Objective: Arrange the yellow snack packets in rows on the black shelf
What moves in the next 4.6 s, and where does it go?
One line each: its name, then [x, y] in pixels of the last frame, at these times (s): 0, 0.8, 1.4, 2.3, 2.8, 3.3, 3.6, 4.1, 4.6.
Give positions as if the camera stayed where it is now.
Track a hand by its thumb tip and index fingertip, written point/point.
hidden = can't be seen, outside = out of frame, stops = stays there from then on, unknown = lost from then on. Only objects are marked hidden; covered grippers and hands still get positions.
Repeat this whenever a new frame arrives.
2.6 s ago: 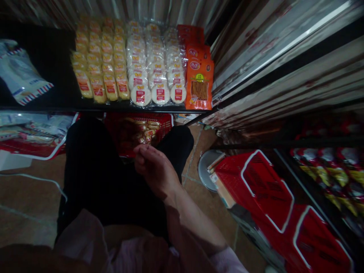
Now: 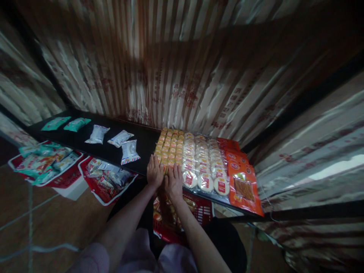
left hand: [161, 165]/[155, 156] [159, 158]/[154, 149] [157, 154]/[154, 147] unknown
right hand: [168, 176]/[169, 167] [168, 167]/[172, 158] [167, 164]/[172, 156] [168, 158]/[172, 151] unknown

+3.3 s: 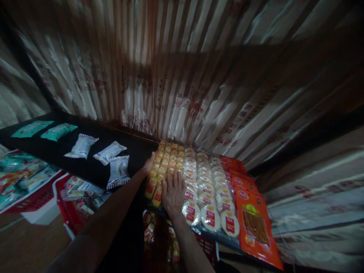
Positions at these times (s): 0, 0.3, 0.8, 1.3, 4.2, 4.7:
left hand: [152, 151]/[159, 150] [146, 170]/[147, 161] [159, 205]/[159, 190] [159, 209]/[162, 194] unknown
right hand: [165, 182]/[169, 172] [166, 182]/[169, 172] [164, 212]/[169, 196] [161, 216]/[166, 200] unknown

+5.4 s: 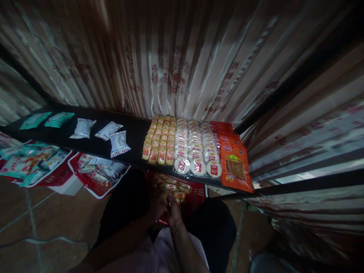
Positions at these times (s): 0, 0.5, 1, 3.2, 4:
left hand: [162, 201]/[167, 192] [164, 204]/[169, 195] [161, 204]/[167, 194] [162, 204]/[164, 199] unknown
right hand: [168, 196]/[170, 195] [167, 197]/[169, 195] [170, 199]/[172, 195] [174, 197]/[172, 202] [170, 201]/[169, 201]

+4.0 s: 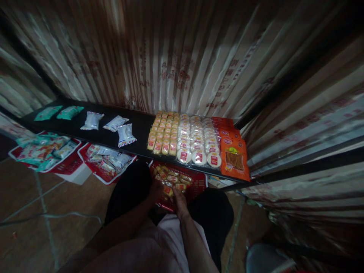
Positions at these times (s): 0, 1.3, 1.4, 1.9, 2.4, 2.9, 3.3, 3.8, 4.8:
yellow snack packet with red label: [168, 190] [167, 181] [167, 179] [166, 170] [170, 158] [167, 155] [163, 152] [153, 149] [150, 147]
right hand: [173, 187]/[172, 189] [168, 185]/[169, 182] [168, 184]/[169, 180] [167, 176]/[167, 172] [171, 163]/[172, 159] [169, 160]/[170, 155] [165, 157]/[166, 153] [155, 154]/[157, 149] [156, 153]/[154, 148]

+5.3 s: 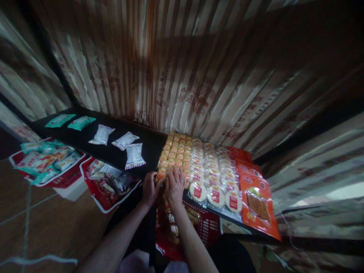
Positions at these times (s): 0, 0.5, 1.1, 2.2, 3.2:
yellow snack packet with red label: [160, 175] [159, 173] [162, 172] [163, 165] hidden
left hand: [160, 179]/[158, 175] [158, 174]/[157, 172] [162, 171]/[160, 164] [162, 163]/[162, 156] [161, 164]/[162, 157]

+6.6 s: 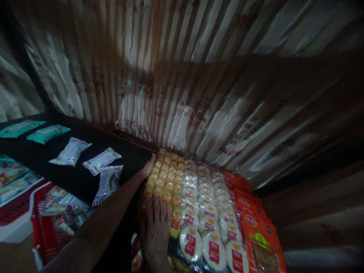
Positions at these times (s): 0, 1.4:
left hand: [154, 153]/[161, 155] [146, 268]/[153, 246]
right hand: [145, 214]/[147, 199] [154, 262]/[157, 238]

